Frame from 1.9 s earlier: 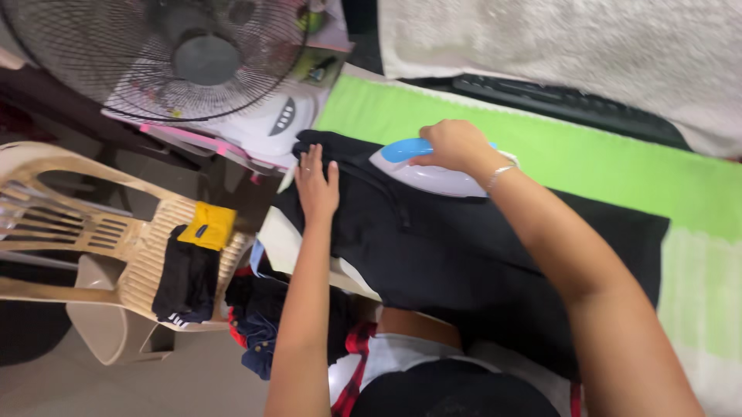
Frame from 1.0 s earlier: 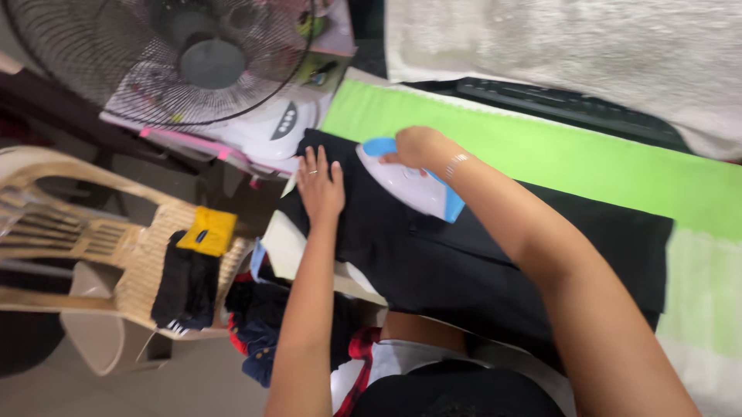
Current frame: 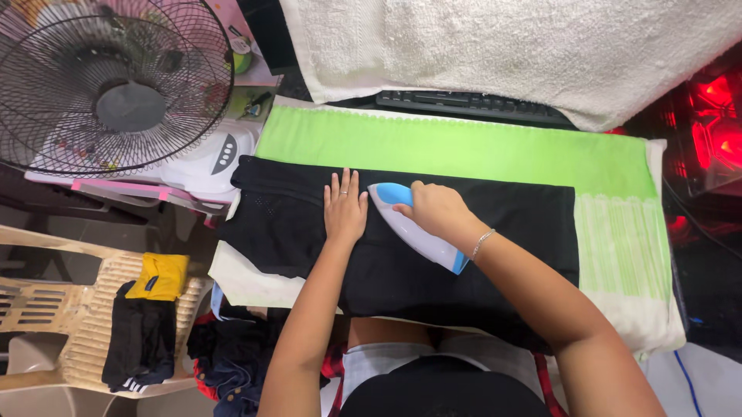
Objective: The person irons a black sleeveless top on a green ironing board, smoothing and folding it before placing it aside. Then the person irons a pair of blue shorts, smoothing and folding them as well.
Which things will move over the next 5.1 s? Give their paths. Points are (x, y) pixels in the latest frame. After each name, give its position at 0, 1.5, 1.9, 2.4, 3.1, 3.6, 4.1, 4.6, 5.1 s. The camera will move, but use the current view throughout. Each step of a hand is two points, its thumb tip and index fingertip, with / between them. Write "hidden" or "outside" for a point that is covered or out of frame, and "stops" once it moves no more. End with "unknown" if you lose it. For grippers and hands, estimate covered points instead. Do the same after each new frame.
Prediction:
white and blue clothes iron: (420, 228) (564, 230) (549, 235) (438, 214) (328, 184) (307, 188) (416, 213) (515, 220) (564, 229)
left hand: (366, 193)/(354, 172) (363, 191)/(352, 166) (361, 193)/(345, 168) (288, 202)/(268, 182) (268, 210)/(251, 189) (271, 206)/(240, 181) (278, 177)/(246, 160) (422, 210)/(402, 177) (424, 206)/(404, 172)
right hand: (395, 207)/(421, 197) (559, 200)/(593, 205) (537, 218)/(562, 213) (424, 207)/(439, 187) (306, 178)/(322, 155) (277, 177)/(297, 160) (396, 189)/(421, 178) (503, 195)/(534, 189) (557, 200)/(593, 196)

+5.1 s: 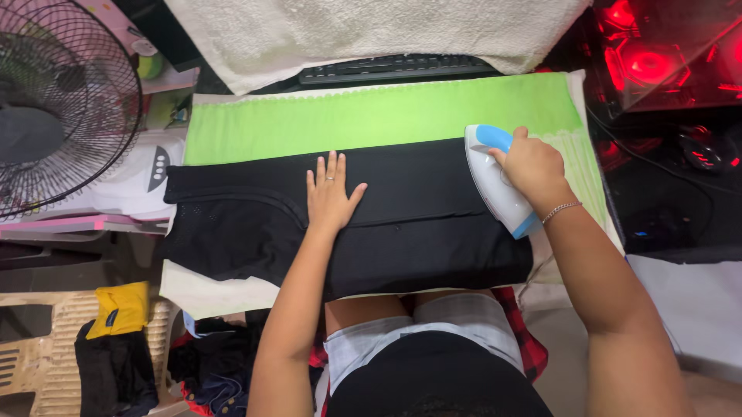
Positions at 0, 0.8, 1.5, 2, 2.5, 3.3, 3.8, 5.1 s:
white and blue clothes iron: (501, 180) (432, 208) (527, 177) (572, 188) (604, 210) (525, 224) (506, 187) (511, 171)
black sleeveless top: (354, 220) (365, 220) (369, 198) (366, 191) (357, 195) (338, 199) (341, 193) (344, 196)
left hand: (365, 184)/(339, 154) (316, 286)/(341, 272) (315, 173)/(317, 175) (401, 239)/(424, 225) (476, 208)/(478, 201) (464, 156)/(446, 149) (331, 194)/(318, 186) (350, 198)/(337, 161)
right hand: (489, 153)/(522, 143) (416, 194)/(435, 172) (509, 158)/(538, 149) (564, 163)/(589, 157) (599, 183)/(624, 183) (516, 205)/(541, 191) (494, 169)/(521, 155) (499, 150)/(522, 140)

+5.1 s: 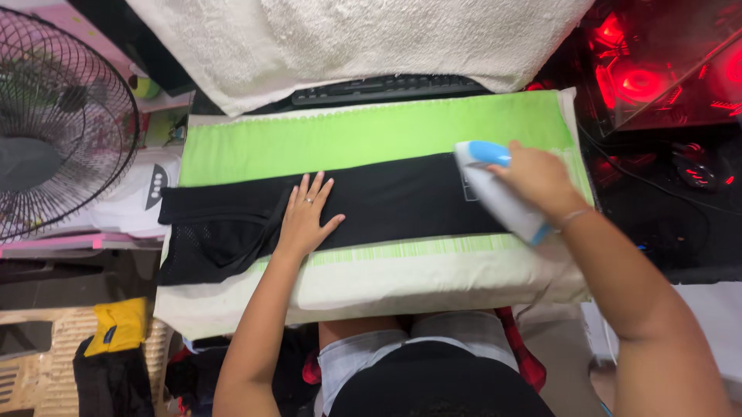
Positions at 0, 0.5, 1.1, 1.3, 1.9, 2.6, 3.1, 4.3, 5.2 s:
white and blue clothes iron: (501, 189) (422, 214) (352, 226) (368, 222) (376, 219) (330, 206) (352, 207) (254, 250) (301, 229)
black sleeveless top: (336, 212) (336, 212) (336, 212) (342, 207) (361, 201) (346, 209) (348, 203) (318, 223) (340, 210)
left hand: (343, 217)/(329, 180) (294, 212)/(293, 196) (275, 235)/(264, 216) (239, 271)/(228, 257) (197, 258)/(187, 241) (218, 267)/(201, 244) (188, 260)/(182, 255) (179, 257)/(166, 255) (227, 243)/(204, 224)
right hand: (488, 169)/(511, 158) (413, 213)/(420, 189) (336, 226)/(347, 203) (350, 224)/(362, 200) (360, 217)/(375, 196) (309, 202)/(325, 179) (337, 209)/(345, 186) (237, 261)/(240, 232) (278, 229)/(289, 204)

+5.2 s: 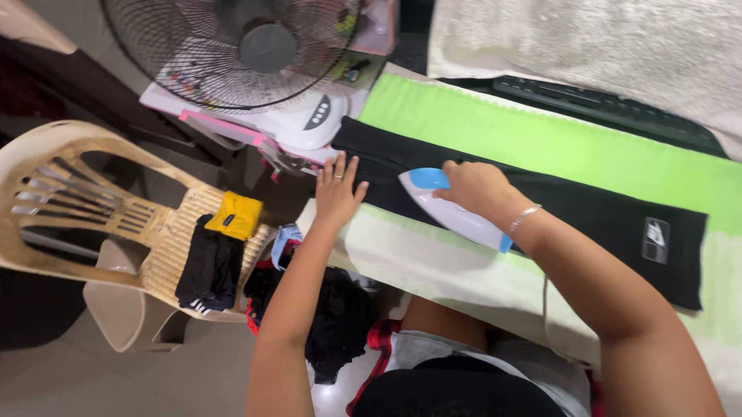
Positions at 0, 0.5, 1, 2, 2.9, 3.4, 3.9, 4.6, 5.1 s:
white and blue clothes iron: (454, 207) (546, 232) (675, 286) (684, 286) outside outside outside outside (693, 313)
black sleeveless top: (510, 208) (510, 208) (510, 208) (510, 208) (510, 208) (496, 195) (591, 239) (569, 240) (558, 233)
left hand: (365, 184)/(354, 158) (463, 199)/(460, 165) (463, 187)/(454, 148) (528, 217)/(525, 176) (643, 309)/(665, 240) (666, 282)/(678, 252) outside (621, 282)/(604, 236) (619, 291)/(617, 263)
right hand: (435, 197)/(454, 178) (534, 209)/(563, 206) (673, 255)/(712, 265) (688, 252)/(732, 264) outside outside outside outside (702, 281)/(739, 291)

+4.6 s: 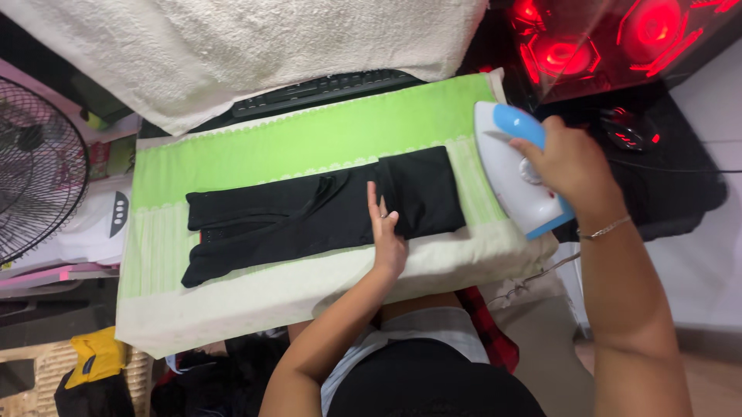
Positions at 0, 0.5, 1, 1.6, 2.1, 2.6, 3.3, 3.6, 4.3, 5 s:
white and blue clothes iron: (521, 168) (452, 202) (440, 189) (429, 194) (454, 195) (411, 212) (441, 222) (394, 222) (402, 178) (477, 152)
black sleeveless top: (328, 213) (309, 215) stops
left hand: (396, 214)/(374, 186) (405, 219)/(397, 198) (405, 222)/(395, 190) (401, 235)/(374, 189) (396, 246)/(403, 233) (363, 243)/(358, 210) (361, 228)/(355, 204) (321, 226)/(310, 199) (321, 224)/(311, 198) (468, 243)/(447, 187)
right hand: (514, 142)/(545, 144) (438, 178)/(466, 169) (427, 165)/(454, 155) (415, 184)/(432, 166) (444, 191)/(457, 170) (401, 219)/(410, 194) (428, 238)/(445, 214) (376, 243)/(396, 214) (378, 179)/(403, 160) (451, 134)/(484, 130)

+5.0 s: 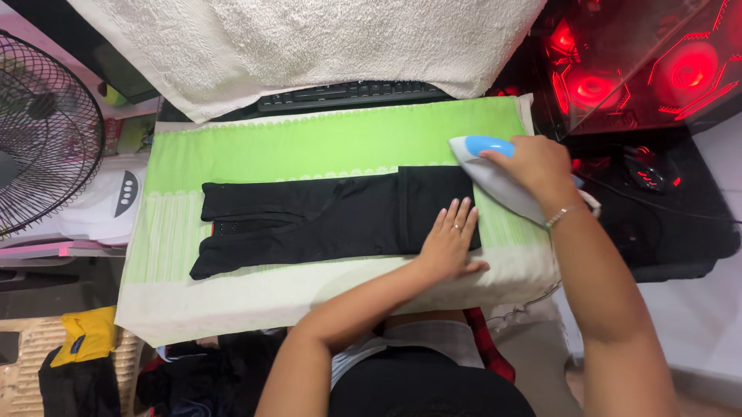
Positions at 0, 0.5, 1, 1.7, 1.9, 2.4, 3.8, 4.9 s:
white and blue clothes iron: (506, 177) (534, 178) (478, 166) (379, 195) (353, 196) (388, 192) (334, 239) (384, 178)
black sleeveless top: (340, 217) (340, 220) (305, 222) (294, 227) (294, 227) (294, 227) (294, 227) (265, 228)
left hand: (487, 266)/(472, 208) (458, 219)/(460, 192) (325, 236)/(321, 205) (336, 252)/(326, 231) (335, 253)/(324, 231) (331, 253)/(320, 231) (305, 290)/(293, 281) (253, 248)/(245, 235)
right hand: (482, 157)/(514, 156) (523, 148)/(550, 157) (464, 145)/(493, 146) (358, 192)/(385, 177) (325, 197)/(353, 178) (360, 189)/(391, 178) (309, 251)/(334, 224) (369, 162)/(392, 159)

